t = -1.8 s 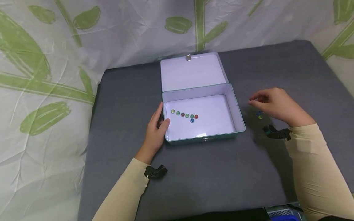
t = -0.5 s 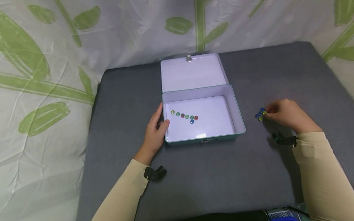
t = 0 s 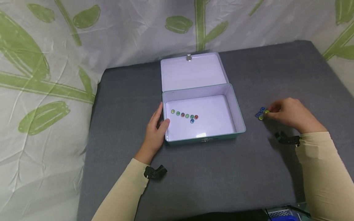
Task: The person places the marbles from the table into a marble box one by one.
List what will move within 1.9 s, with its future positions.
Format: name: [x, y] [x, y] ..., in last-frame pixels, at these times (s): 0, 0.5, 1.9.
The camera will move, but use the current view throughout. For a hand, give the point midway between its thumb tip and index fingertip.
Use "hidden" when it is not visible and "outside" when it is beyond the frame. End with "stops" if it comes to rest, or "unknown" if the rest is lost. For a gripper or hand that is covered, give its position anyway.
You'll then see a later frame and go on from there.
yellow glass marble: [267, 112] [264, 105] [219, 96]
right hand: [262, 114] [259, 106] [218, 98]

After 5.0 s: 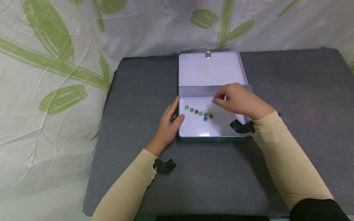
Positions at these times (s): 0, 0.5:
right hand: [211, 103] [225, 99]

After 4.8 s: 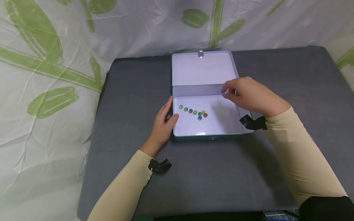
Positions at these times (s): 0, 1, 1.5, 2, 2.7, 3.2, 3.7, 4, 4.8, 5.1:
blue glass marble: [223, 94] [202, 109] [203, 113] [202, 115] [206, 116] stops
right hand: [220, 97] [200, 110] [200, 114] [200, 114] [199, 111] [201, 108] [203, 106] [209, 103] [233, 100] [242, 99]

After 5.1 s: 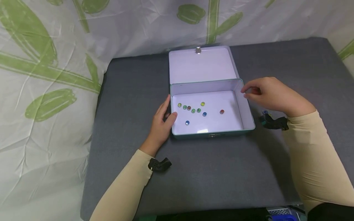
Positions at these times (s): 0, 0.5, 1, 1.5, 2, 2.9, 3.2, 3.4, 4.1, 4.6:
blue glass marble: [265, 112] [265, 112] [265, 112] [265, 112] [265, 112] [264, 113] [263, 108] [263, 104] [249, 96] [234, 96]
right hand: [240, 95] [244, 96] [253, 101] [260, 109] [262, 113] [260, 113] [260, 109] [258, 105] [245, 100] [232, 98]

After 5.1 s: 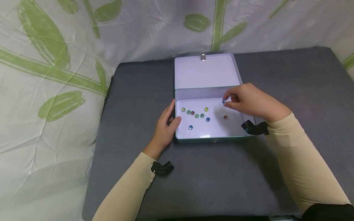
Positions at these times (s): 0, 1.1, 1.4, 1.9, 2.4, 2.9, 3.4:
blue glass marble: hidden [205, 108] [204, 112] [204, 115] stops

